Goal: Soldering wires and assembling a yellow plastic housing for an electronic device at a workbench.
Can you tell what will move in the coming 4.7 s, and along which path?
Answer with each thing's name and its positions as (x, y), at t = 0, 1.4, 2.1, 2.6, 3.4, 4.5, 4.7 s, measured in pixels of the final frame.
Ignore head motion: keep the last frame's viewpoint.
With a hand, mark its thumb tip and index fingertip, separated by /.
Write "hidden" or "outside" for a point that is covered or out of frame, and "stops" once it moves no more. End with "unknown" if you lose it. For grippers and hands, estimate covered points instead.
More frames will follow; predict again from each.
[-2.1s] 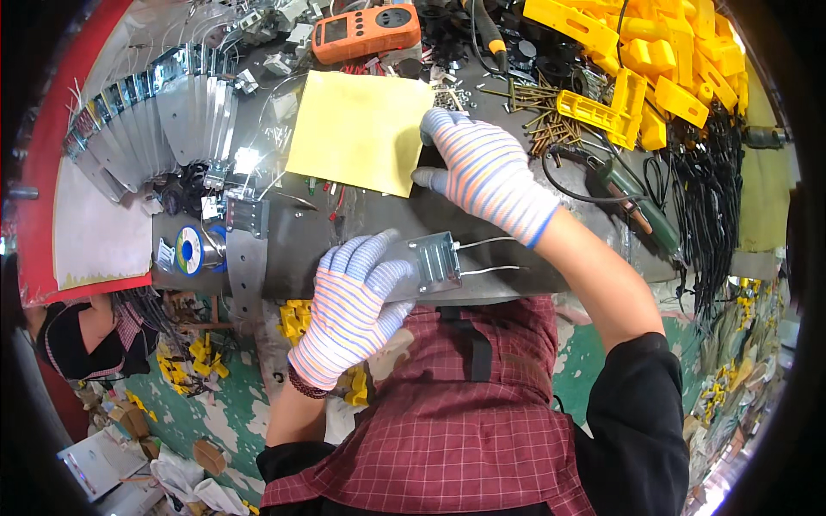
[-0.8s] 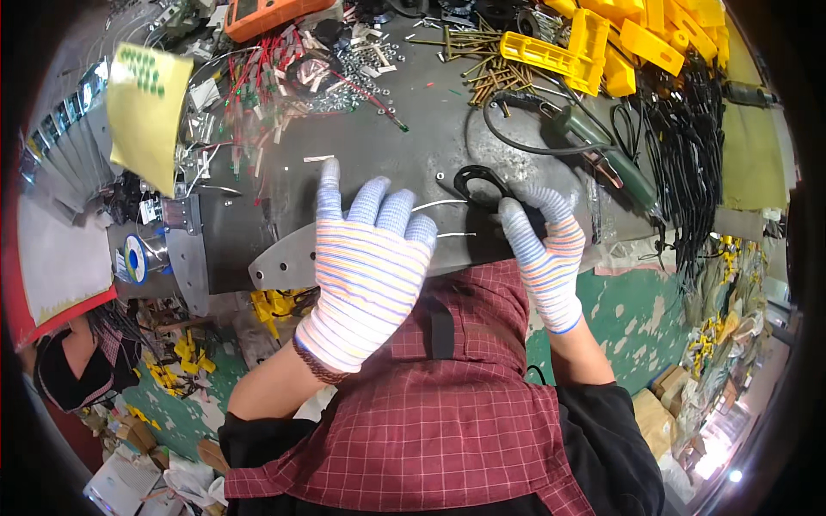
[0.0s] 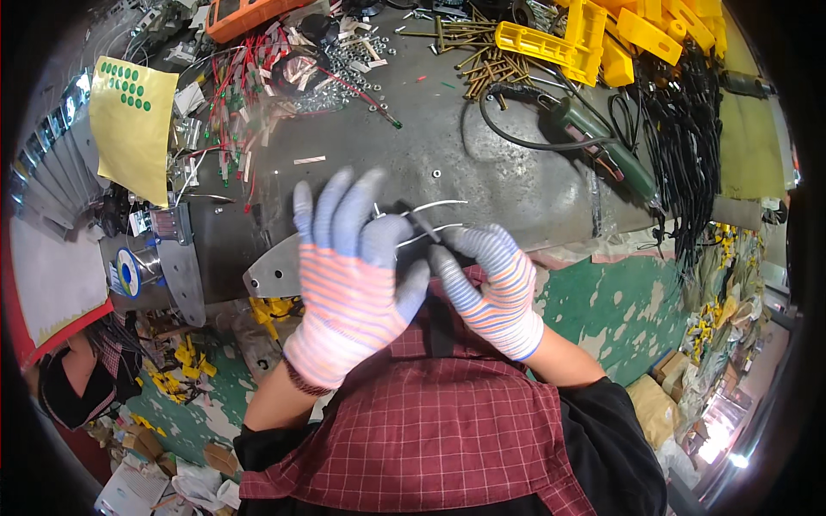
metal heating plate with white wires: (289, 268) (371, 240) (360, 237) (354, 235) (382, 240) stops
black plastic spacer: (423, 228) (400, 224) (391, 223) (386, 223) (400, 218) stops
green electric screwdriver: (607, 148) (607, 148) (598, 140) (679, 129) hidden (664, 135) (664, 135)
yellow plastic housing half: (565, 48) (565, 48) (565, 48) (565, 48) (562, 63) (448, 165) (437, 170)
left hand: (417, 263)/(400, 221) (402, 257)/(388, 185) unknown
right hand: (435, 259)/(446, 238) (412, 255)/(410, 214) (604, 181)/(630, 135) (657, 134)/(678, 126) (603, 76)/(599, 49) (497, 187)/(509, 162) (470, 185)/(496, 157)

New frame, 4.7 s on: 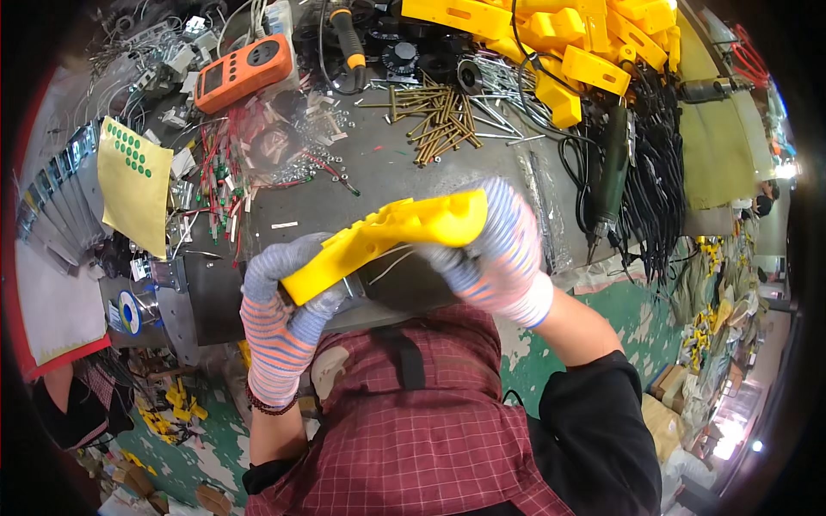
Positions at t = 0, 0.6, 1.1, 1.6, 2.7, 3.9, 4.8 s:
metal heating plate with white wires: (346, 292) (346, 292) (346, 292) (346, 292) (275, 303) (322, 297) (324, 298)
green electric screwdriver: (612, 168) (612, 168) (612, 168) (612, 168) (612, 168) (618, 231) (552, 224)
yellow plastic housing half: (387, 232) (295, 206) (360, 204) (363, 201) (408, 239) (396, 245) (396, 246)
left hand: (345, 296)/(305, 252) (278, 274)/(241, 243) (336, 276)/(294, 246) (330, 272)/(289, 224) (390, 301)/(361, 247) (380, 297)/(355, 249) (375, 302)/(354, 251)
right hand: (410, 245)/(432, 220) (465, 150)/(462, 135) (376, 243)/(383, 224) (397, 223)/(358, 177) (387, 312)/(425, 234) (667, 190)/(634, 154) (605, 184)/(578, 177)

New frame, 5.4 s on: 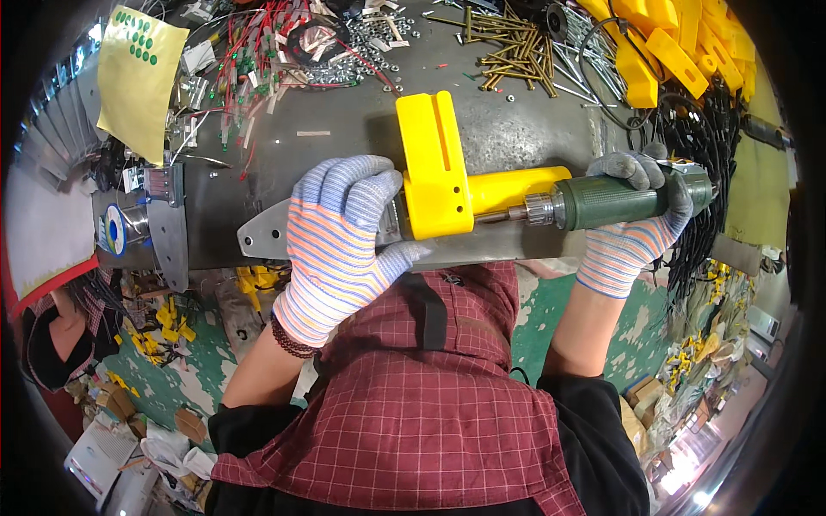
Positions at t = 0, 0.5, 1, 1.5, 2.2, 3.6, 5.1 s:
yellow sheet of green stickers: (139, 83) (139, 83) (139, 83) (139, 83) (139, 83) (139, 83) (126, 93)
metal heating plate with white wires: (284, 232) (281, 230) (279, 230) (339, 222) (350, 225) (342, 236) (348, 209)
black plastic spacer: hidden hidden hidden (387, 207) hidden (391, 237) (409, 194)
green electric screwdriver: (617, 200) (620, 203) (615, 197) (618, 172) (616, 166) (605, 121) (605, 121)
yellow plastic housing half: (458, 183) (456, 182) (449, 183) (446, 182) (454, 183) (487, 200) (454, 208)
left hand: (421, 248)/(395, 177) (420, 245)/(393, 176) (416, 247)/(388, 175) (405, 252)/(376, 171) (411, 252)/(389, 171) (342, 286)/(356, 227) (222, 116)/(171, 60)
right hand: (683, 192)/(662, 152) (690, 198)/(673, 160) (685, 187)/(662, 137) (686, 155)/(658, 113) (672, 144)/(657, 126) (625, 212)/(619, 155) (331, 134)/(328, 117)

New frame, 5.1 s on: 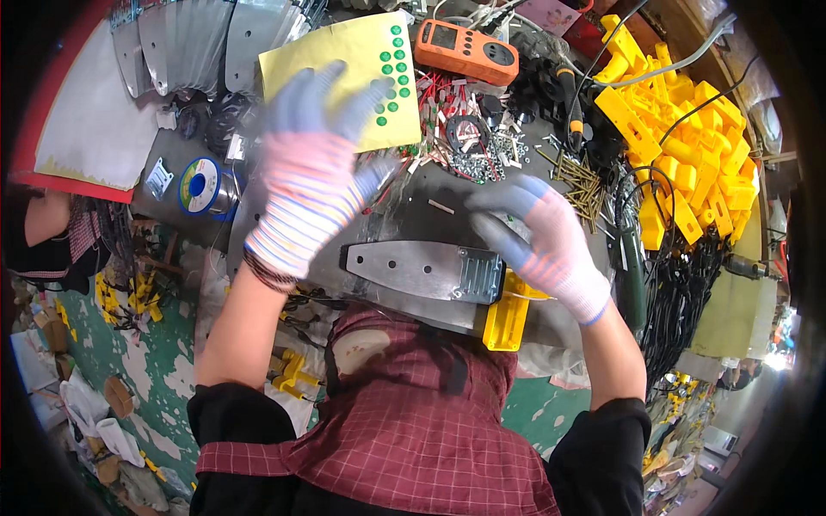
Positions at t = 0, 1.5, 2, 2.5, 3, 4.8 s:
yellow sheet of green stickers: (348, 80) (339, 56) (317, 87) stops
metal heating plate with white wires: (419, 270) (419, 270) (419, 270) (419, 270) (419, 270) (468, 291)
small green sticker: hidden (543, 187) (548, 278) hidden hidden hidden
indicator LED with red and black wires: hidden hidden hidden (436, 234) (459, 221) (558, 273)
left hand: (383, 153)/(384, 81) (368, 120)/(344, 95) (379, 176)/(370, 162) (427, 274)/(417, 265) (448, 254)/(437, 243) (473, 312)/(484, 250)
right hand: (484, 221)/(483, 208) (555, 202)/(551, 206) (560, 293)/(562, 281) (542, 292)/(551, 283) (544, 291)/(544, 282) (534, 309)/(537, 292)

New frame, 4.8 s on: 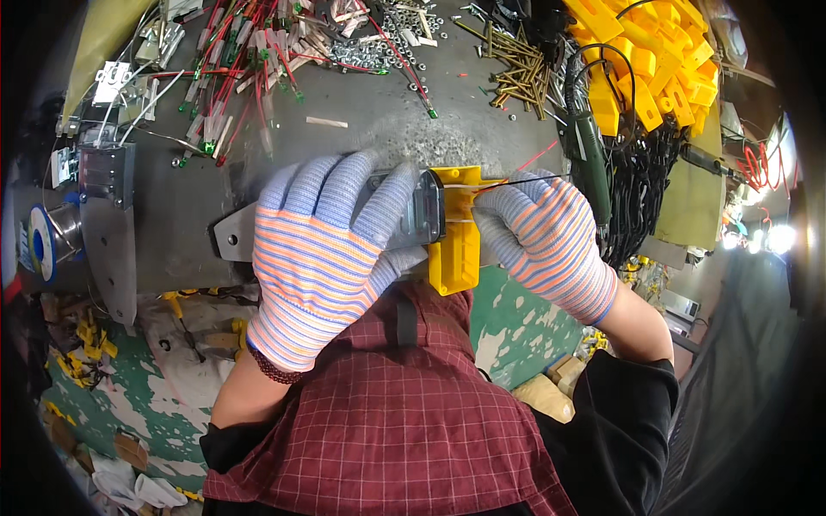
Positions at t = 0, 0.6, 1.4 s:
metal heating plate with white wires: (394, 217) (395, 212) (374, 214)
indicator LED with red and black wires: (511, 178) (516, 174) (495, 163)
right hand: (487, 229)/(487, 206) (496, 201)/(508, 177) (459, 204)/(472, 197)

